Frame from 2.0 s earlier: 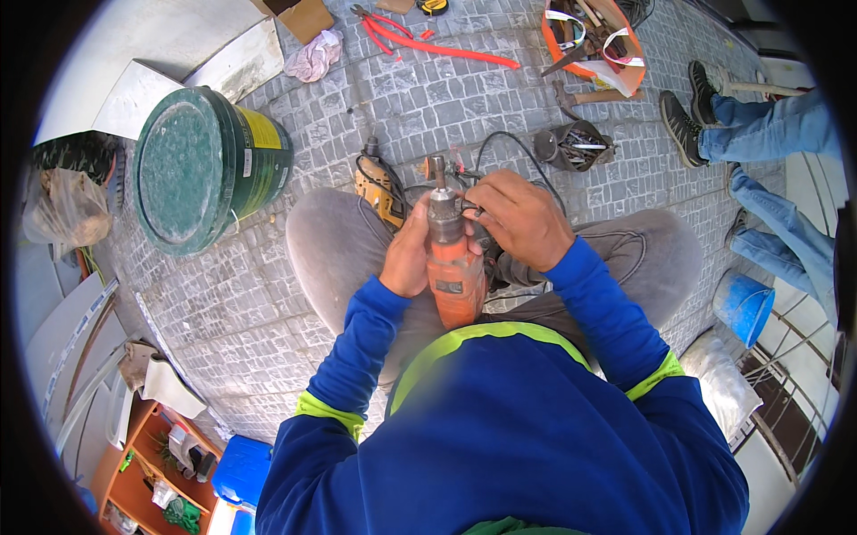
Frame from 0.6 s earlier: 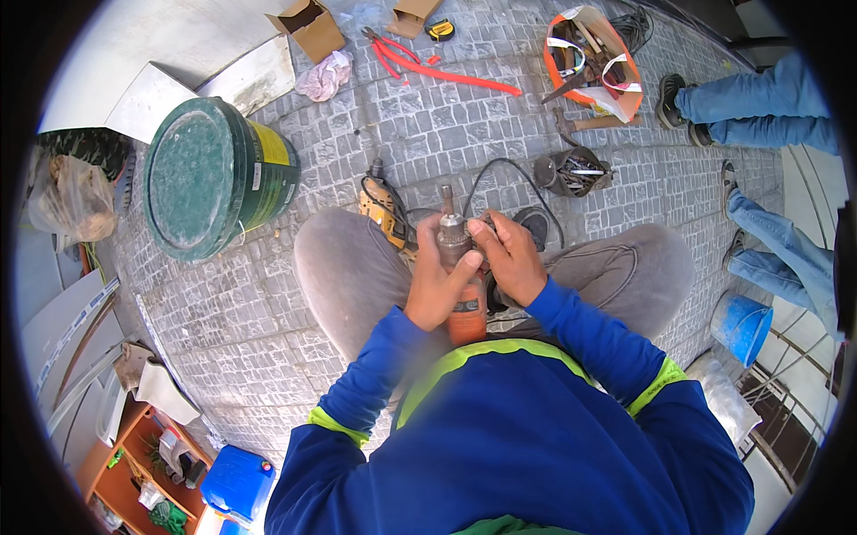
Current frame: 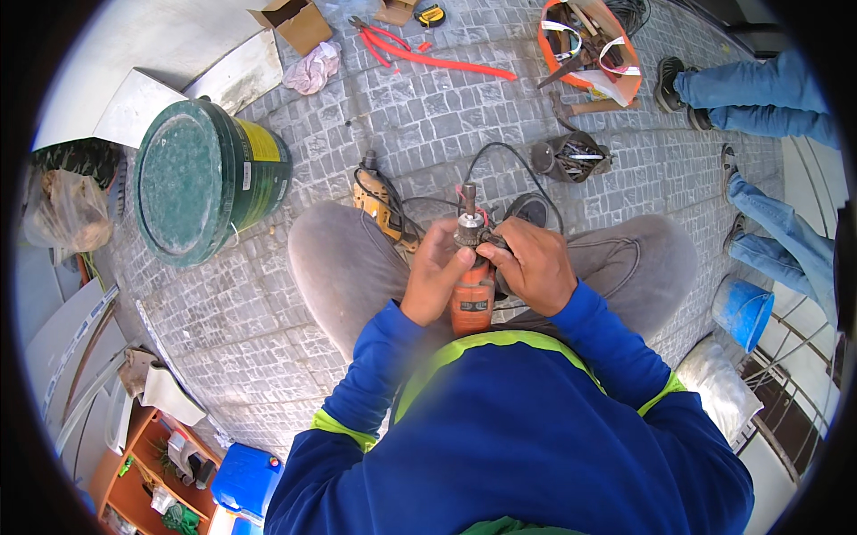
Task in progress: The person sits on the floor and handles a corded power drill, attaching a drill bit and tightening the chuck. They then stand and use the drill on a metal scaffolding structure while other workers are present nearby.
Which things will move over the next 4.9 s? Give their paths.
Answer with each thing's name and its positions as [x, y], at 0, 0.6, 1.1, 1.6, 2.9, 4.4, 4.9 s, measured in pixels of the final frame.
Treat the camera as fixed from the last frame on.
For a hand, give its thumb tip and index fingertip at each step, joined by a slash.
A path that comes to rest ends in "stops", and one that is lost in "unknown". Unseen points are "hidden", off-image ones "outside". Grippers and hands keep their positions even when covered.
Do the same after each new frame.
orange corded power drill: [471, 282] [471, 283] [467, 280] [467, 282] [469, 302] [470, 292] [470, 289]
metal chuck key: [490, 241] [507, 223] [502, 225] [487, 230] [487, 256] [502, 246] [493, 245]
left hand: [473, 251]/[464, 223] [468, 244]/[461, 221] [446, 238]/[460, 212] [449, 238]/[461, 204] [497, 259]/[468, 239] [455, 261]/[463, 224] [462, 260]/[465, 217]
right hand: [481, 250]/[500, 242] [510, 231]/[516, 236] [501, 232]/[495, 229] [488, 238]/[493, 225] [482, 264]/[487, 253] [497, 252]/[499, 246] [489, 256]/[495, 241]

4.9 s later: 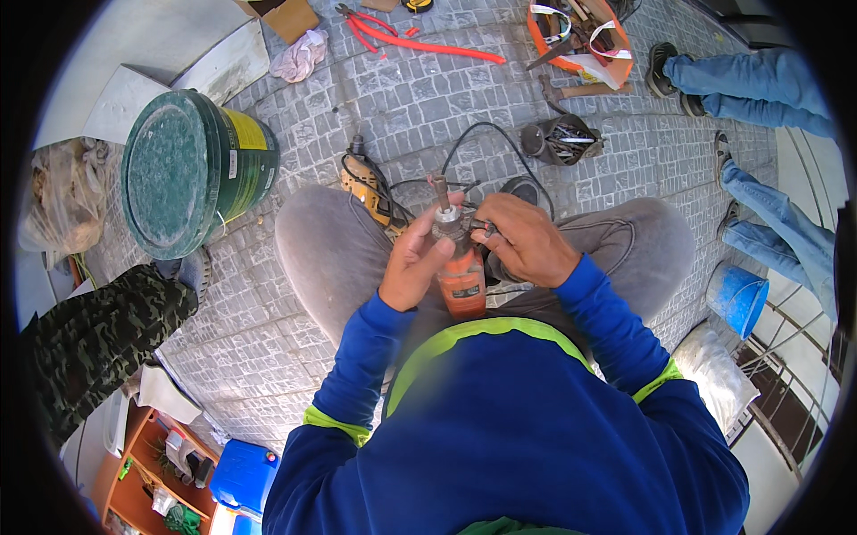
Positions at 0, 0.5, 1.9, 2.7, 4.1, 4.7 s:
metal chuck key: [482, 225] [466, 222] [475, 207] [483, 215] [467, 221] [468, 226]
left hand: [451, 240]/[454, 198] [455, 237]/[451, 188] [472, 209]/[447, 196] [442, 236]/[446, 207] [475, 238]/[442, 193] [476, 231]/[449, 206]
right hand: [479, 235]/[484, 220] [462, 239]/[470, 223] [463, 215]/[466, 215] [478, 223]/[482, 214] [466, 231]/[467, 215] [467, 235]/[475, 226]

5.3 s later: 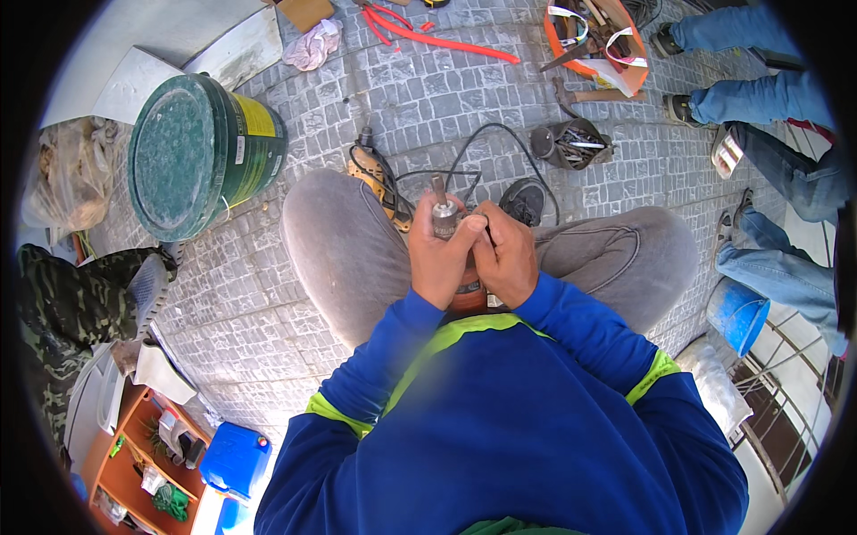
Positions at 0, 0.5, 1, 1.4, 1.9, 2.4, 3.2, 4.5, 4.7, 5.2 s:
orange corded power drill: [466, 280] [456, 266] [457, 268] [457, 267] [458, 267] [462, 278] [464, 280] [459, 266] [460, 266] [458, 274]
metal chuck key: [482, 219] [504, 193] [479, 214] [473, 216] [466, 219] [467, 226] [481, 220] [475, 216] [472, 215] [461, 221]
left hand: [477, 217]/[459, 209] [451, 228]/[429, 202] [446, 239]/[442, 203] [439, 233]/[448, 205] [446, 230]/[440, 188] [476, 230]/[450, 204] [475, 207]/[457, 202] [440, 230]/[447, 198] [441, 230]/[451, 196] [461, 229]/[444, 200]
right hand: [470, 228]/[474, 222] [493, 198]/[499, 192] [471, 223]/[471, 217] [470, 227]/[472, 213] [460, 231]/[466, 214] [466, 235]/[473, 224] [467, 220]/[473, 219] [467, 229]/[473, 215] [469, 226]/[473, 208] [461, 233]/[463, 219]

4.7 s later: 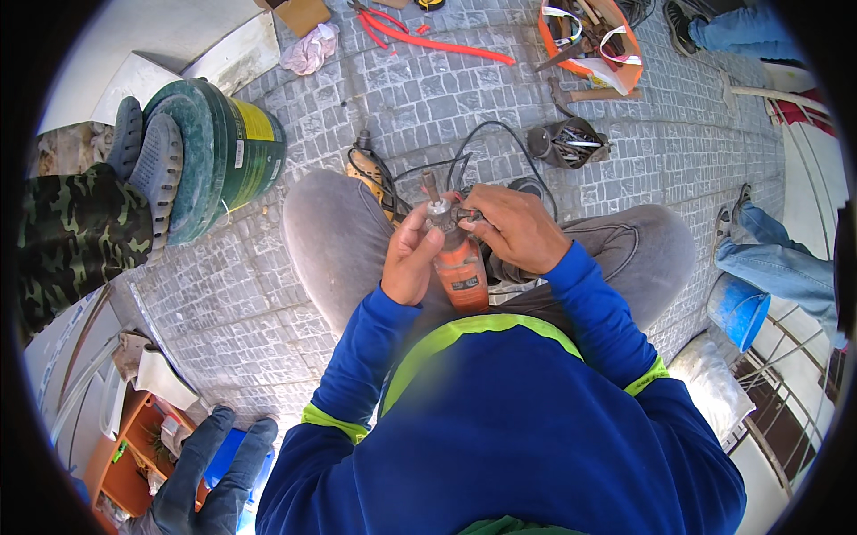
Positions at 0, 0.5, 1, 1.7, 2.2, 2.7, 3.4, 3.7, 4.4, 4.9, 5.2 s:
metal chuck key: [470, 214] [459, 220] [480, 221] [483, 200] [463, 158] [467, 149] [475, 200] [476, 205] [466, 209] [467, 215] [471, 216]
left hand: [440, 229]/[449, 196] [459, 228]/[442, 200] [481, 223]/[462, 213] [483, 211]/[461, 197] [484, 220]/[469, 190] [476, 222]/[457, 193] [446, 219]/[448, 186] [440, 219]/[450, 187] [462, 218]/[455, 199] [476, 218]/[450, 210] [478, 217]/[452, 211]
right hand: [467, 225]/[471, 207] [459, 232]/[461, 218] [470, 231]/[475, 230] [477, 207]/[482, 208] [452, 169]/[457, 182] [460, 159]/[460, 168] [474, 209]/[480, 204] [476, 211]/[482, 208] [461, 221]/[467, 209] [463, 226]/[468, 222] [465, 225]/[469, 224]

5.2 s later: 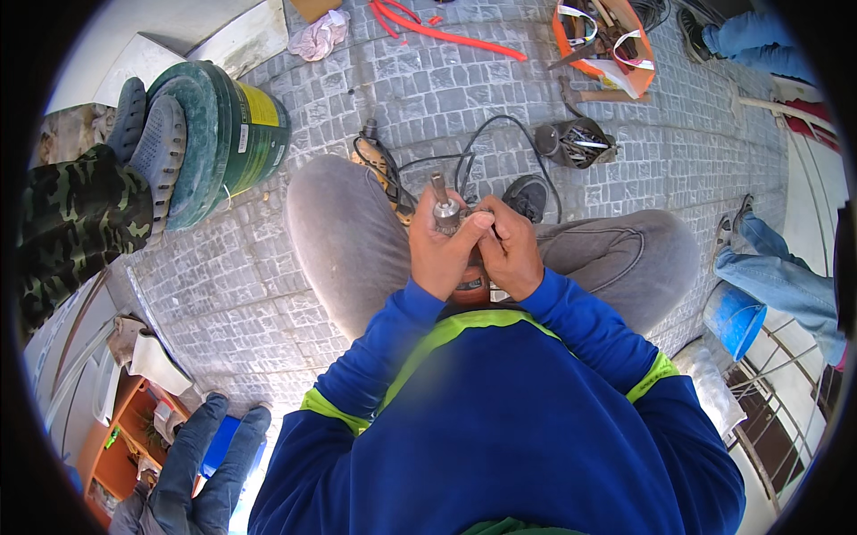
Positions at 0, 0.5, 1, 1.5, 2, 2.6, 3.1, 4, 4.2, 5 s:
orange corded power drill: [467, 274] [460, 261] [425, 267] [403, 288] [427, 275] [435, 273] [449, 162] [393, 176] [293, 100] outside
metal chuck key: [479, 211] [467, 198] [464, 143] [397, 157] hidden hidden hidden hidden hidden hidden
yellow corded power drill: [375, 163] [375, 163] [375, 163] [372, 178] [370, 170] [416, 89] [463, 83] stops
left hand: [486, 213]/[460, 206] [456, 193]/[442, 187] [346, 216]/[384, 215] [321, 257]/[364, 248] [341, 241]/[381, 240] [361, 219]/[394, 222] [289, 74]/[360, 72] [298, 114]/[365, 93] [156, 81]/outside outside
right hand: [473, 221]/[476, 219] [458, 206]/[468, 205] [458, 147]/[466, 143] [390, 174]/[400, 172] [377, 176]/[389, 169] [435, 81]/[444, 69] [489, 155]/[465, 152] [522, 142]/[490, 157] [569, 128]/[560, 166] [634, 294]/[620, 293]

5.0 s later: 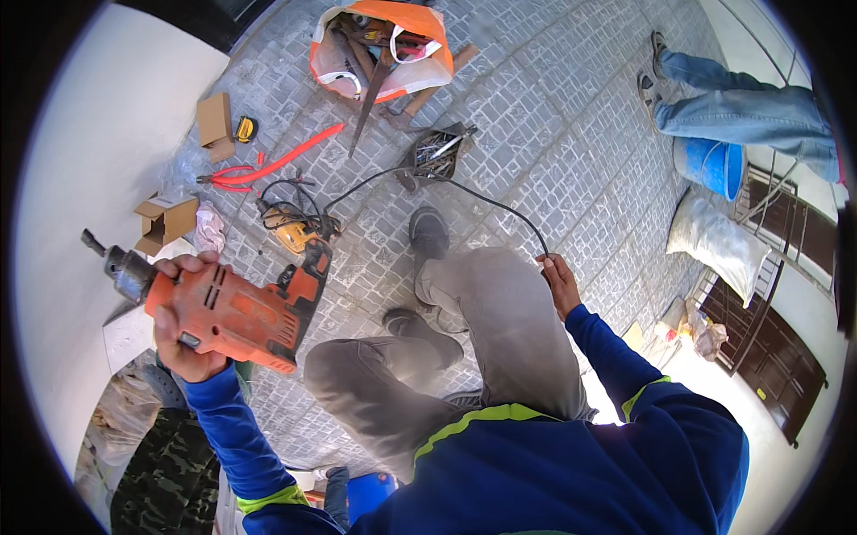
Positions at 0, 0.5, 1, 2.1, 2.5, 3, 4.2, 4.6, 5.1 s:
orange corded power drill: [230, 310] outside hidden hidden hidden [767, 482] hidden hidden hidden
left hand: [159, 315]/[174, 266] outside/[644, 453] outside unknown
right hand: [549, 262]/[538, 266] [623, 452]/[623, 426] outside [598, 480]/[590, 481] [693, 512]/[706, 482] [753, 513]/[786, 454] unknown

